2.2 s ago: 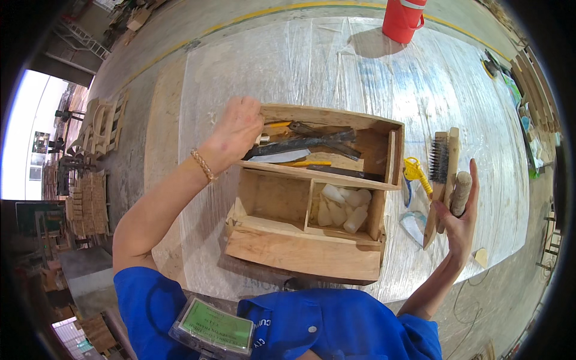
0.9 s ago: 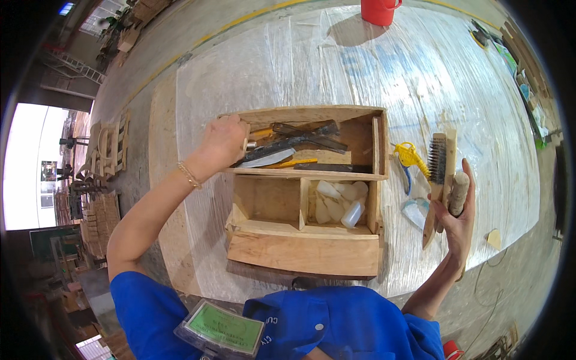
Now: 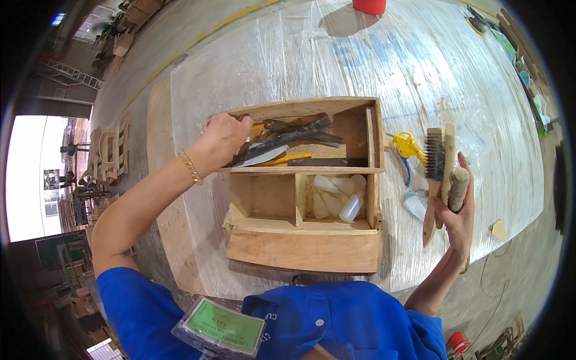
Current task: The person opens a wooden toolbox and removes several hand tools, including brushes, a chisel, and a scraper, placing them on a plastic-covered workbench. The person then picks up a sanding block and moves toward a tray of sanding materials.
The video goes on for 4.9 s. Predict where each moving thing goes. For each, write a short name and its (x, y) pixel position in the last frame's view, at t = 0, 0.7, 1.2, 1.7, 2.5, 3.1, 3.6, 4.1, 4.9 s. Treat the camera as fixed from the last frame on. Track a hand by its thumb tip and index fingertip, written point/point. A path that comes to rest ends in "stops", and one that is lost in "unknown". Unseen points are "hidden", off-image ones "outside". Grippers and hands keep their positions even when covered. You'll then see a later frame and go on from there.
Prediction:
bunch of wooden-handled wire brushes: (442, 178) (448, 169) (446, 167) (430, 221) (408, 226) stops
folded gray sanding disc: (265, 156) (265, 156) (277, 148) (228, 158) (217, 233) (213, 242) (217, 237) (229, 237) (232, 232)
long black metal chisel: (284, 138) (284, 138) (284, 138) (284, 138) (284, 138) (284, 138) (284, 138) (284, 138) (257, 121)
left hand: (230, 143)/(236, 128) (216, 286)/(213, 274) (268, 154)/(258, 147) (209, 157)/(206, 145) (204, 231)/(207, 220) (202, 238)/(203, 233) (206, 231)/(207, 227) (217, 228)/(219, 225) (221, 225)/(223, 221)
right hand: (437, 204)/(459, 157) (439, 197)/(459, 151) (437, 196)/(461, 146) (426, 248)/(436, 208) (304, 148)/(300, 145) (270, 132)/(265, 129) (442, 275)/(440, 269) (342, 156)/(341, 150) (321, 146)/(312, 128)

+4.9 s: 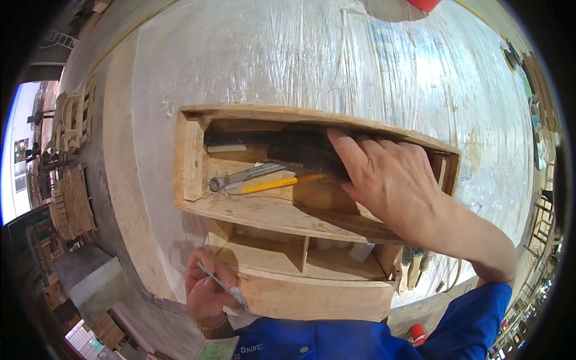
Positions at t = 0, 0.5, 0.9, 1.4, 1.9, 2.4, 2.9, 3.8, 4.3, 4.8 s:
folded gray sanding disc: (222, 284) (222, 288) (222, 287) (232, 294) (212, 305) (220, 316) (198, 313) (204, 309) (207, 313) (231, 292)
white chalk stick: (226, 148) (226, 148) (226, 148) (226, 148) (226, 148) (226, 148) (212, 150) (490, 239) (473, 237) (379, 303)
long black metal chisel: (275, 139) (283, 179) (277, 155) (301, 161) stops
left hand: (208, 281)/(207, 267) (207, 283)/(207, 271) (209, 281)/(207, 271) (217, 295)/(210, 278) (194, 305)/(186, 288) (200, 322)/(190, 300) (186, 323)/(176, 301) (190, 318)/(184, 298) (191, 322)/(185, 300) (221, 285)/(227, 278)
right hand: (357, 182)/(353, 156) (363, 201)/(357, 181) (367, 186)/(357, 161) (290, 142)/(290, 134) (240, 153)/(243, 150) (270, 158)/(264, 137) (226, 143)/(226, 133) (486, 241)/(488, 236) (475, 235)/(481, 230) (364, 304)/(377, 279)

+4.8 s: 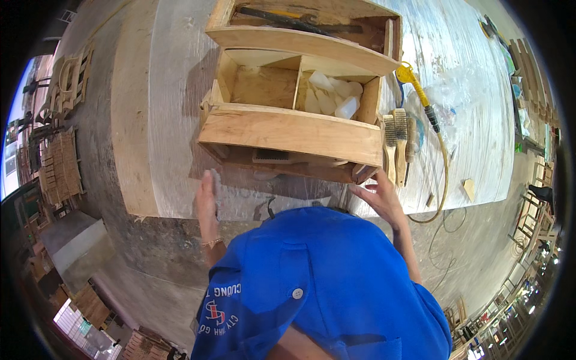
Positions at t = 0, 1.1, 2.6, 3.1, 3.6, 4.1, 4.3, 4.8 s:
wooden folding toolbox: (297, 90) (303, 57) stops
folded gray sanding disc: (216, 187) (217, 155) (255, 181) (238, 160) (288, 169) (215, 190) (193, 203) (260, 184)
white chalk stick: (370, 187) hidden (463, 153) (424, 143) (348, 188) (358, 153) (352, 152) (291, 180)
blue-edged folded sanding disc: (419, 131) (419, 131) (419, 131) (421, 132) (323, 175) (220, 196) (199, 208) hidden
worn gray sandpaper piece: hidden (334, 151) (334, 151) (334, 151) (334, 151) (334, 151) (329, 148) (278, 202)
half-round gray sandpaper: hidden (277, 160) (266, 185) hidden hidden hidden hidden hidden
left hand: (208, 174)/(214, 175) (206, 121)/(222, 123) (250, 160)/(248, 153) (222, 154)/(232, 147) (285, 171)/(296, 159) (200, 180)/(207, 162) (178, 198)/(180, 189) (260, 182)/(264, 170)
right hand: (355, 187)/(365, 162) (388, 135)/(393, 119) (469, 152)/(467, 147) (417, 139)/(423, 140) (334, 186)/(339, 180) (343, 151)/(355, 142) (337, 151)/(345, 146) (281, 186)/(280, 180)

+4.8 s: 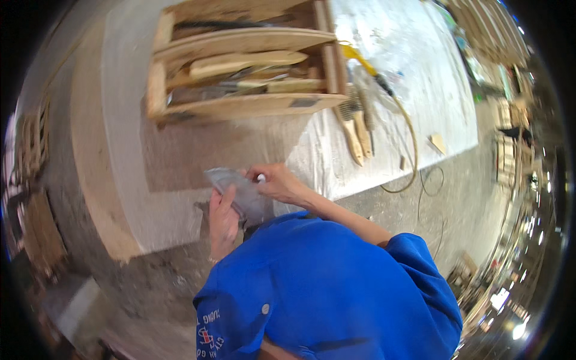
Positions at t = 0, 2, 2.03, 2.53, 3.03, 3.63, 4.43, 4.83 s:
folded gray sanding disc: (232, 189) (428, 179) (431, 177) (462, 162) (472, 164) (467, 137) (474, 116) (473, 96)
white chalk stick: (261, 178) (408, 244) (412, 242) (437, 234) (459, 220) (469, 131) (472, 72) (469, 46)
left hand: (231, 186)/(233, 175) (432, 172)/(434, 168) (435, 171)/(436, 166) (466, 158)/(464, 157) (475, 158)/(474, 156) (469, 133)/(466, 128) (474, 114)/(471, 108) (473, 93)/(469, 89)
right hand: (252, 186)/(251, 180) (413, 241)/(408, 238) (418, 240)/(412, 237) (442, 234)/(439, 229) (462, 217)/(460, 216) (470, 129)/(468, 125) (462, 85)/(460, 84) (462, 45)/(462, 44)

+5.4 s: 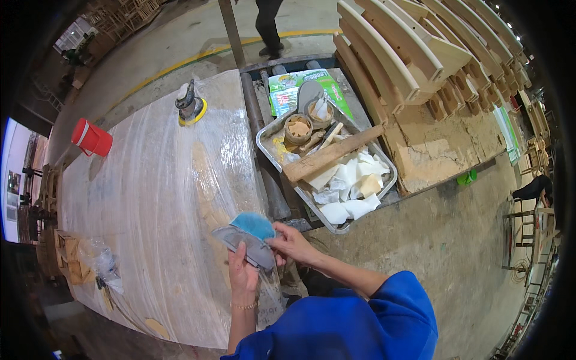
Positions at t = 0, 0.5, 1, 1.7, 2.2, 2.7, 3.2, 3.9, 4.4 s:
folded gray sanding disc: (245, 247) (223, 259) (223, 271) (230, 267) (228, 273) (226, 276) (219, 284) (219, 323) (227, 349)
white chalk stick: (324, 140) (312, 151) hidden hidden hidden hidden hidden hidden hidden
blue sanding disc: (254, 226) (231, 265) (231, 274) (236, 269) (236, 276) (232, 280) (227, 287) (223, 327) hidden
round gray-white sanding disc: (310, 94) (310, 94) (310, 94) (310, 94) (310, 94) (310, 94) (310, 97) (211, 268) (221, 341)
pale wooden-handled brush: (330, 137) (330, 137) (321, 143) (309, 152) (314, 120) (326, 91) (297, 87) (230, 241) (243, 275)
left hand: (242, 244)/(240, 230) (218, 258)/(219, 246) (217, 272)/(222, 260) (225, 267)/(232, 258) (221, 273)/(229, 264) (219, 277)/(225, 267) (213, 285)/(217, 275) (213, 328)/(215, 318) (222, 353)/(221, 341)
right hand: (266, 241)/(266, 236) (315, 149)/(312, 146) (321, 147)/(322, 143) (318, 151)/(311, 142) (316, 129)/(315, 115) (333, 99)/(336, 91) (304, 91)/(299, 84) (216, 255)/(211, 241) (253, 286)/(249, 277)

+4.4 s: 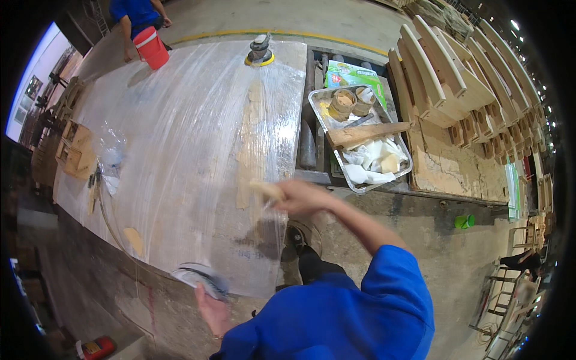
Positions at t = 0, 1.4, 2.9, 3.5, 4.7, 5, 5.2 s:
folded gray sanding disc: (202, 283) (208, 278) outside (210, 329) (219, 338) outside outside
blue sanding disc: hidden hidden hidden hidden (219, 327) (225, 356) outside
round gray-white sanding disc: (198, 274) (195, 270) (194, 358) (203, 321) (216, 324) (223, 354) outside
pale wooden-handled brush: (268, 191) hidden hidden hidden (323, 115) (228, 285) (200, 331)
flat dark metal scraper blade: hidden hidden hidden hidden (313, 104) (213, 262) (191, 312)
left hand: (196, 285)/(198, 274) (198, 278)/(199, 270) outside/(200, 359) (207, 333)/(206, 325) (215, 340)/(214, 331) outside/(222, 358) outside
right hand: (273, 206)/(270, 198) (360, 120)/(359, 116) (361, 113)/(359, 110) (359, 117)/(359, 116) (318, 117)/(315, 112) (218, 269)/(221, 261) (196, 317)/(201, 313)

